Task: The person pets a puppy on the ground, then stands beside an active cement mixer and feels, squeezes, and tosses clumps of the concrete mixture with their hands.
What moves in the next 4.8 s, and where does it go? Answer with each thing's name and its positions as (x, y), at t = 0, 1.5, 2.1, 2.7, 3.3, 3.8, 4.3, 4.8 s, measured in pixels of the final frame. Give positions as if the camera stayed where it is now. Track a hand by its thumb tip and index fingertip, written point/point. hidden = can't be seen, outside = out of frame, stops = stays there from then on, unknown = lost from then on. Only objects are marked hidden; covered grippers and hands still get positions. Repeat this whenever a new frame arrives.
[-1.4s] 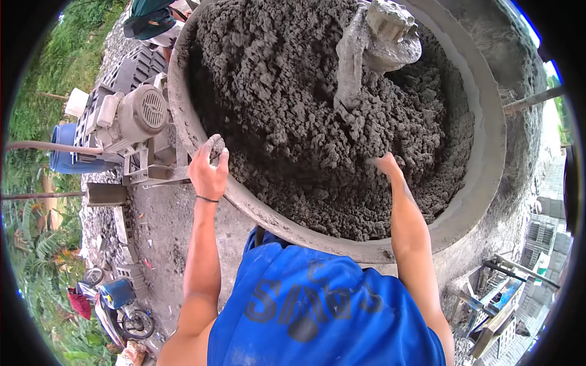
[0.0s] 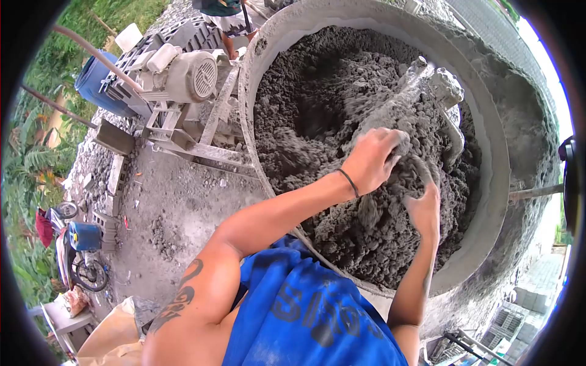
left hand: (393, 156)/(403, 136) (129, 152)/(133, 149) (268, 118)/(258, 105) (267, 117)/(261, 109) (270, 117)/(246, 108) (264, 117)/(267, 107) (264, 114)/(257, 108) (268, 106)/(253, 92)
right hand: (405, 189)/(420, 160) (387, 208)/(387, 207) (363, 219)/(368, 213) (335, 233)/(340, 226) (354, 181)/(358, 183) (333, 215)/(335, 210) (340, 221)/(345, 219) (381, 176)/(387, 173)

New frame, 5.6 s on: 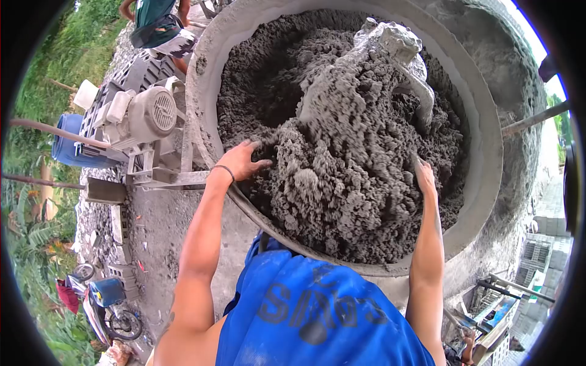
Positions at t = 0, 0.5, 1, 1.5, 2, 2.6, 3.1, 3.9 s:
gray concrete clump: hidden hidden hidden hidden (275, 163) (280, 163) (310, 187) (331, 223)
left hand: (270, 160)/(256, 138) (271, 167)/(264, 149) (277, 170)/(268, 152) (282, 171)/(274, 154) (285, 171)/(277, 153) (287, 173)/(280, 155) (315, 198)/(319, 177) (327, 233)/(332, 221)
right hand: (414, 159)/(415, 159) (448, 166)/(444, 163) (451, 194)/(451, 198) (356, 194)/(365, 192) (323, 222)/(328, 217) (377, 180)/(390, 177) (302, 185)/(294, 192) (388, 181)/(382, 178)

